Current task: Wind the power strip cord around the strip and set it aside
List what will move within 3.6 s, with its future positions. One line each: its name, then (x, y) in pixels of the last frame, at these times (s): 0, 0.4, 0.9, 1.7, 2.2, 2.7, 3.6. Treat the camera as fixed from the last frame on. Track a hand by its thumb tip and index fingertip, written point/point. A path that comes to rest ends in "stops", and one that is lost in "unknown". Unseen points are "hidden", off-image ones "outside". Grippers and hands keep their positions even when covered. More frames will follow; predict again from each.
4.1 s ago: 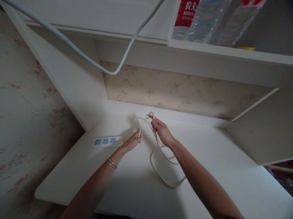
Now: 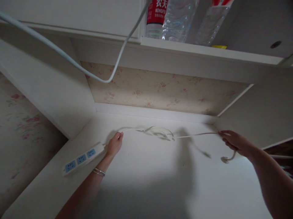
white power strip with blue sockets and cord: (82, 159) (85, 159) (79, 161) (86, 165) (86, 161) (82, 169) (86, 166)
left hand: (123, 133)/(123, 137) (124, 138)/(125, 139) (120, 138)/(120, 141) (125, 148)/(127, 151) (127, 148)/(130, 141) (125, 147)/(129, 145) (124, 142)/(127, 142)
right hand: (220, 130)/(217, 134) (198, 132)/(193, 132) (175, 127)/(176, 133) (122, 146)/(123, 148) (133, 137)/(130, 140) (131, 137)/(130, 140) (128, 147)/(125, 142)

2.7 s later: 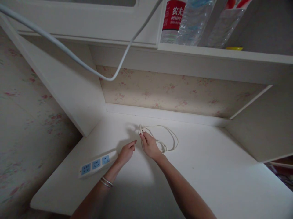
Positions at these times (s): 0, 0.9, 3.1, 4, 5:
white power strip with blue sockets and cord: (97, 164) (100, 161) (100, 158) (105, 164) (113, 164)
left hand: (135, 146)/(138, 144) (134, 141)/(136, 141) (125, 132)/(124, 135) (124, 124)/(124, 126) (134, 128)/(136, 130)
right hand: (142, 136)/(140, 139) (138, 147)/(135, 141) (221, 142)/(220, 143) (187, 151)/(186, 151) (144, 129)/(144, 134)

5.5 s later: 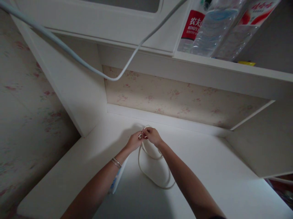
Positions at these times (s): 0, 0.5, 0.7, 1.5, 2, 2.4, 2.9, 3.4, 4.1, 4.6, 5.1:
white power strip with blue sockets and cord: (118, 175) (116, 174) (116, 174) (113, 158) (109, 171) (104, 161) (101, 168) (99, 170) (102, 174) (112, 160) (112, 150)
left hand: (144, 137)/(146, 136) (140, 132)/(140, 130) (138, 132)/(137, 126) (140, 142)/(138, 139) (141, 144)/(141, 136) (139, 145)/(140, 137) (140, 142)/(139, 147) (140, 140)/(139, 146) (141, 142)/(136, 148) (139, 140)/(139, 141) (143, 142)/(146, 141)
right hand: (143, 129)/(143, 133) (139, 164)/(140, 153) (145, 167)/(142, 158) (171, 156)/(166, 153) (152, 154)/(149, 150) (152, 154)/(148, 150) (146, 145)/(143, 148) (150, 139)/(148, 142) (193, 142)/(193, 146) (179, 154)/(176, 153) (154, 147)/(154, 152)

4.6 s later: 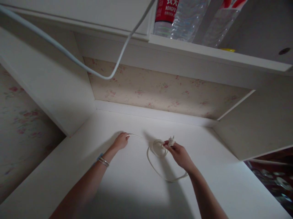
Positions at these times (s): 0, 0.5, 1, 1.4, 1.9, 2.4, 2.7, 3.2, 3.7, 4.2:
white power strip with blue sockets and cord: (99, 158) (99, 147) (98, 147) (92, 153) (89, 153) (81, 160) (82, 160) (86, 157) (93, 154) (95, 154)
left hand: (129, 136)/(129, 137) (133, 138)/(137, 136) (134, 140)/(137, 140) (128, 143)/(133, 140) (121, 143)/(123, 141) (117, 151)/(119, 147) (123, 150)/(126, 149) (131, 157)/(132, 148) (123, 161)/(131, 152) (129, 159)/(133, 154)
right hand: (166, 146)/(164, 145) (143, 141)/(143, 147) (140, 137)/(140, 142) (144, 137)/(145, 141) (147, 139)/(148, 141) (141, 140)/(141, 142) (133, 146)/(133, 148) (132, 145)/(130, 148) (133, 149)/(132, 152) (134, 149)/(134, 152)

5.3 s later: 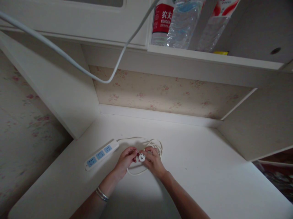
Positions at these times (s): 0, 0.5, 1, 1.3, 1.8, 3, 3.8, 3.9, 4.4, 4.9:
white power strip with blue sockets and cord: (101, 155) (102, 154) (103, 155) (104, 154) (105, 154) (97, 154) (88, 137) (89, 136) (100, 136) (98, 146)
left hand: (138, 151)/(137, 151) (143, 144)/(144, 146) (166, 175)/(166, 155) (172, 168)/(175, 158) (162, 146)/(167, 144) (113, 143)/(110, 135) (101, 130)/(99, 126) (101, 130)/(99, 124) (112, 129)/(111, 129) (120, 133)/(122, 133)
right hand: (142, 159)/(139, 152) (161, 150)/(151, 151) (181, 147)/(173, 150) (190, 167)/(182, 165) (210, 179)/(203, 177) (167, 140)/(167, 141) (156, 127)/(154, 130) (160, 132)/(158, 134) (153, 145)/(152, 151) (122, 123)/(122, 129)

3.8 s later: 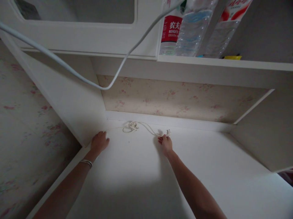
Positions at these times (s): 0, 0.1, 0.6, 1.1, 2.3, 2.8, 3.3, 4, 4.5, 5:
white power strip with blue sockets and cord: (96, 145) (97, 145) (107, 145) (105, 154) (105, 155) (103, 155) (103, 154) (96, 142) (94, 142) (97, 141)
left hand: (108, 138)/(106, 133) (108, 137)/(106, 131) (119, 137)/(118, 136) (128, 141)/(129, 140) (133, 140)/(134, 136) (133, 140)/(134, 138) (136, 137)/(135, 142) (125, 128)/(123, 131) (119, 127)/(120, 126) (100, 144)/(95, 144)
right hand: (164, 134)/(162, 137) (169, 139)/(166, 141) (164, 155)/(163, 161) (129, 130)/(130, 136) (134, 136)/(132, 137) (140, 146)/(136, 139) unknown

